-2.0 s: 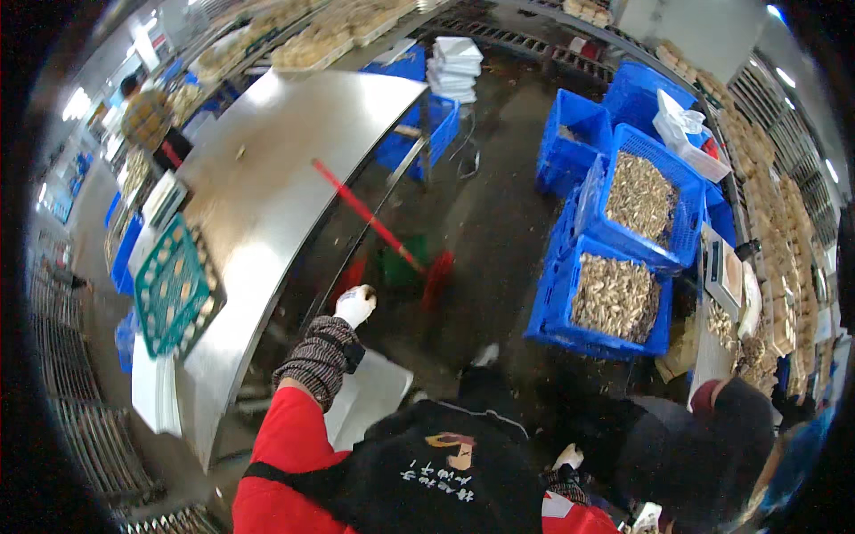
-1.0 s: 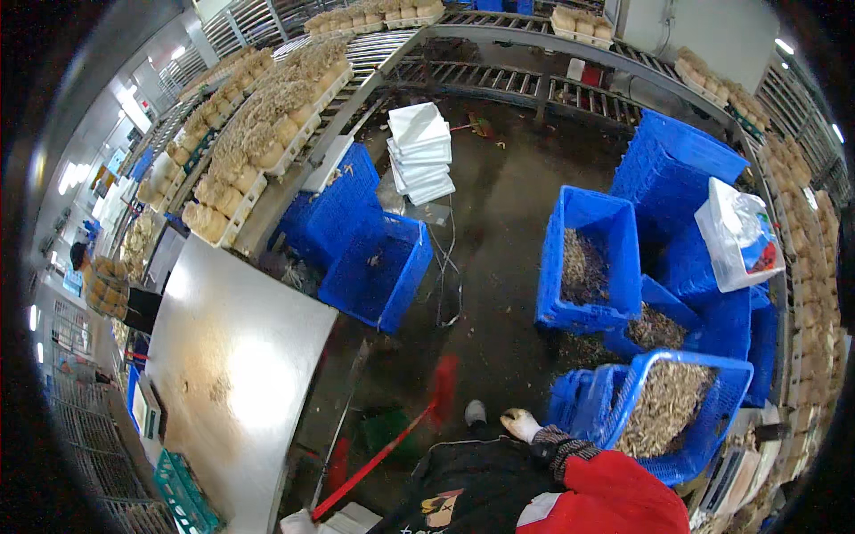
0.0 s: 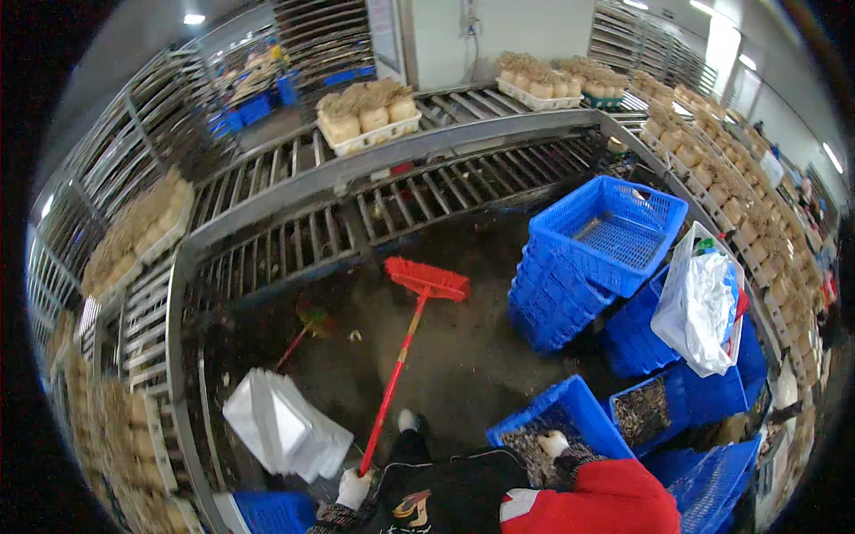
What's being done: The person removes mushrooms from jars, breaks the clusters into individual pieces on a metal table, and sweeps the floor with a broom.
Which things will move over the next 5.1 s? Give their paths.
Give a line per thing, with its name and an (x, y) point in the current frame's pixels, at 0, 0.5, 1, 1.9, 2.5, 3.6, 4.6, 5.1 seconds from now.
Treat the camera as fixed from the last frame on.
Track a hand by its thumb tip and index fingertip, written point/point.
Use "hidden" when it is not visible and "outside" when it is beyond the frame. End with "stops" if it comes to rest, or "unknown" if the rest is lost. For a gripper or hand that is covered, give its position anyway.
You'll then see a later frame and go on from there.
red broom: (403, 354) (484, 190) (540, 160) (572, 153) (597, 147) (562, 157) (418, 336) (428, 486)
left hand: (373, 467)/(367, 471) (433, 241)/(426, 249) (508, 183)/(500, 190) (547, 159)/(543, 162) (569, 159)/(565, 158) (533, 185)/(541, 177) (490, 243)/(496, 247) (422, 472)/(428, 482)
right hand: (540, 435)/(544, 436) (494, 330)/(494, 332) (501, 205)/(501, 210) (581, 176)/(590, 178) (583, 168)/(591, 167) (542, 186)/(548, 195) (405, 325)/(410, 331) (435, 485)/(440, 477)

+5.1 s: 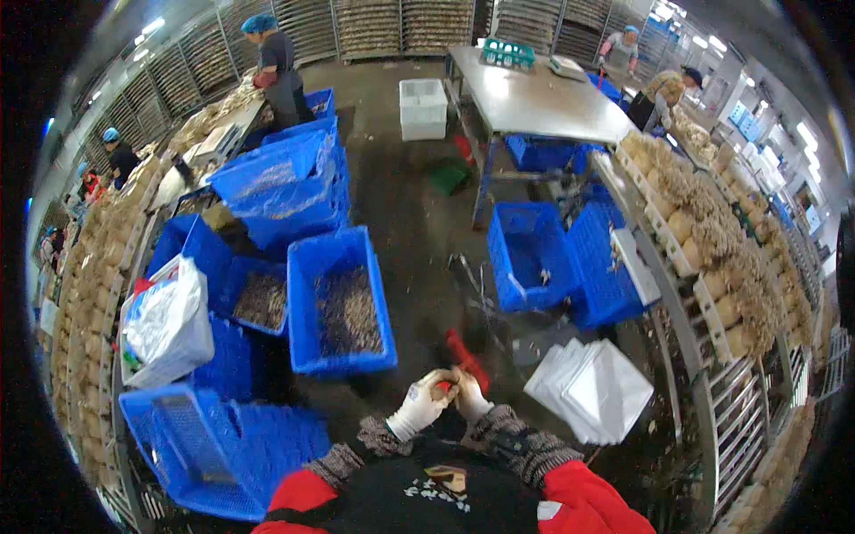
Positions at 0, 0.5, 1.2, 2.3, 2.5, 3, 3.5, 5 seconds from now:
red broom: (457, 370) (451, 241) (452, 151) hidden hidden hidden hidden hidden
left hand: (457, 386)/(454, 376) (462, 246)/(459, 231) (356, 264)/(355, 272) (332, 105)/(332, 108) (321, 80)/(322, 83) (326, 79)/(325, 82) (297, 68)/(295, 71) (222, 104)/(224, 107)
right hand: (454, 365)/(446, 371) (465, 237)/(464, 233) (475, 131)/(474, 135) (394, 85)/(396, 86) (394, 82)/(397, 82) (358, 53)/(360, 54) (319, 60)/(321, 61) (201, 115)/(202, 116)

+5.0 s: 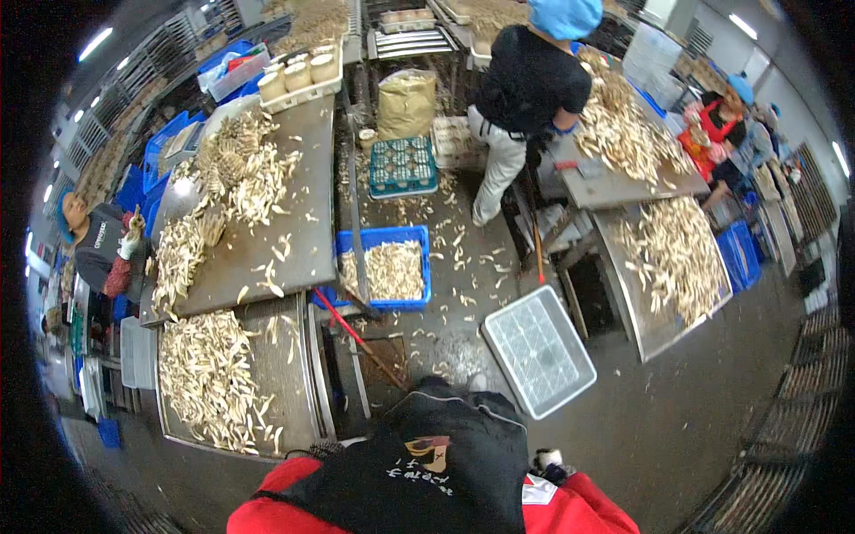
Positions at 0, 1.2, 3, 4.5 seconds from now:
white tray of harvested jars: (301, 77) (301, 77) (312, 69) (394, 31)
left hand: (368, 435)/(365, 428) (339, 176)/(320, 168) (268, 95)/(271, 96) (370, 42)/(369, 48)
right hand: (536, 450)/(534, 448) (415, 100)/(415, 103) (359, 83)/(357, 86) (452, 53)/(458, 54)

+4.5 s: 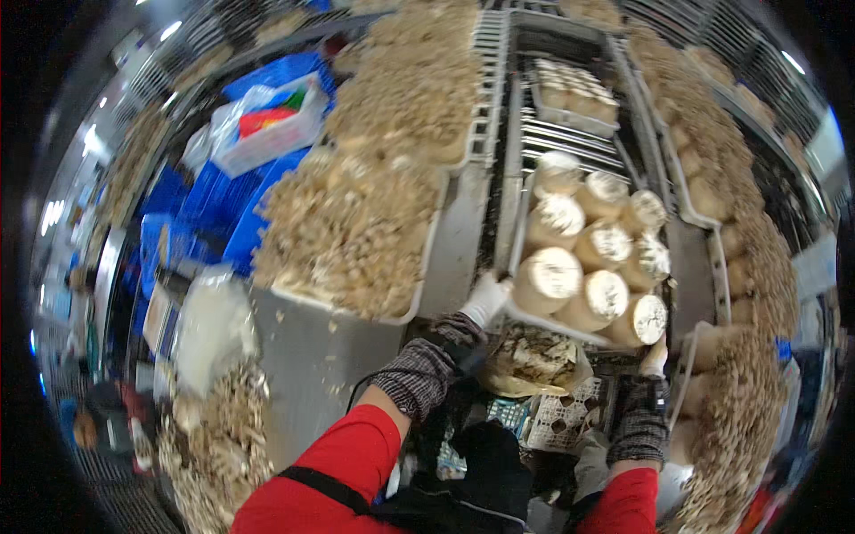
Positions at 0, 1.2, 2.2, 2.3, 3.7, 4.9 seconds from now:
cleaver with wooden handle: hidden (289, 486) (295, 464) stops
mushroom cluster: hidden (249, 484) (249, 484) (249, 484) (276, 529) (259, 521)
left hand: (526, 287)/(518, 283) (259, 508)/(242, 512) outside outside outside/(267, 529) (245, 527)/(240, 515)
right hand: (653, 348)/(658, 348) (342, 498)/(328, 493) (360, 522)/(331, 514) (360, 522)/(331, 514) (268, 530)/(263, 526) (258, 524)/(248, 508)

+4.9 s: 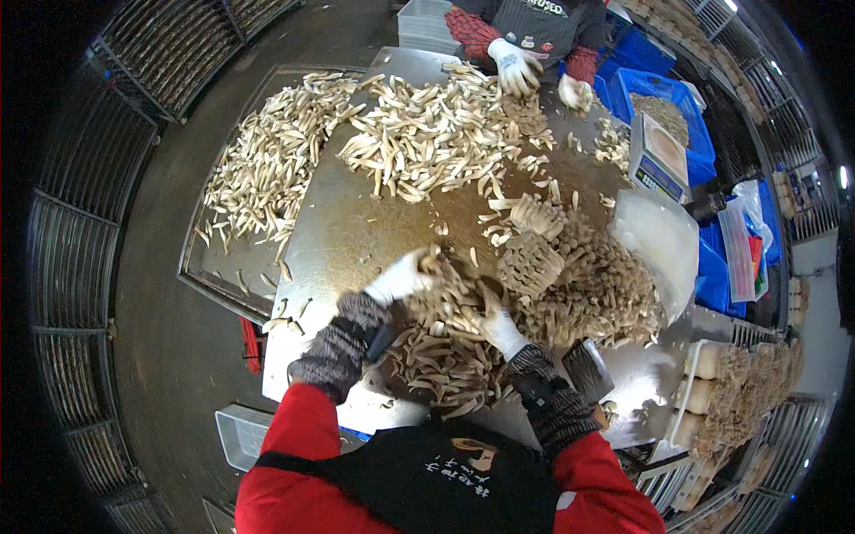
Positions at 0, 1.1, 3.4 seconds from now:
mushroom cluster: (450, 294) (467, 336) (463, 347)
left hand: (445, 281)/(434, 246) (462, 301)/(460, 296) (444, 325)/(457, 319)
right hand: (464, 308)/(475, 281) (471, 318)/(475, 301) (484, 342)/(488, 326)

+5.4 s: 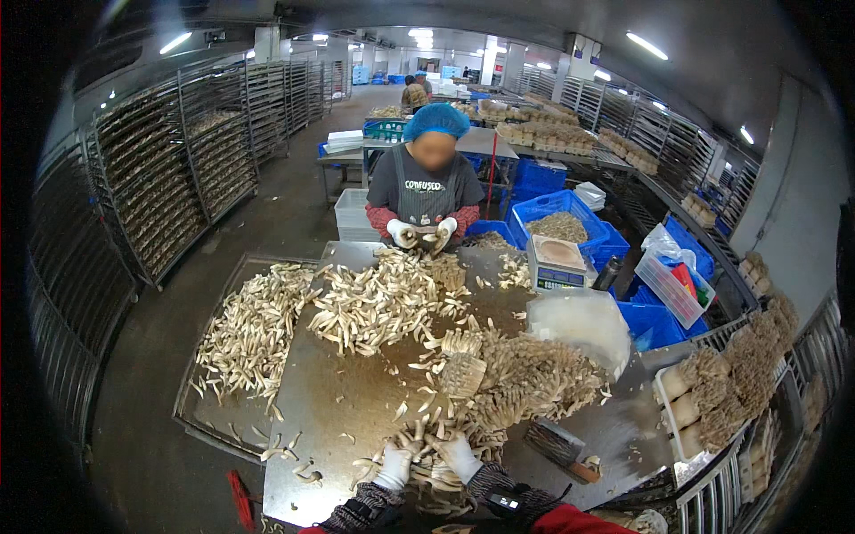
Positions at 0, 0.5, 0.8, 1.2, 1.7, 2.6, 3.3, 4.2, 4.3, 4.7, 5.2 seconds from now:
mushroom cluster: (427, 447) (423, 440) (427, 435) (424, 437) (437, 433) (452, 462) (432, 464) (443, 440) (436, 438) hidden hidden
mushroom cluster: hidden hidden hidden hidden hidden hidden hidden (484, 450) (484, 450) (469, 451) (445, 436)
left hand: (411, 437)/(407, 432) (418, 437)/(415, 431) (413, 425)/(414, 421) (419, 429)/(418, 426) (433, 425)/(437, 415) (449, 459)/(442, 448) (387, 462)/(389, 455) outside/(369, 531) (397, 527)/(390, 516) (434, 462)/(454, 439) (423, 435)/(432, 424)
right hand: (439, 436)/(431, 426) (430, 432)/(424, 424) (437, 423)/(432, 420) (422, 432)/(423, 428) (441, 428)/(443, 418) (457, 462)/(457, 453) (450, 447)/(455, 434) (421, 466)/(417, 451) (408, 463)/(411, 441) (472, 445)/(480, 431) (455, 444)/(463, 424)

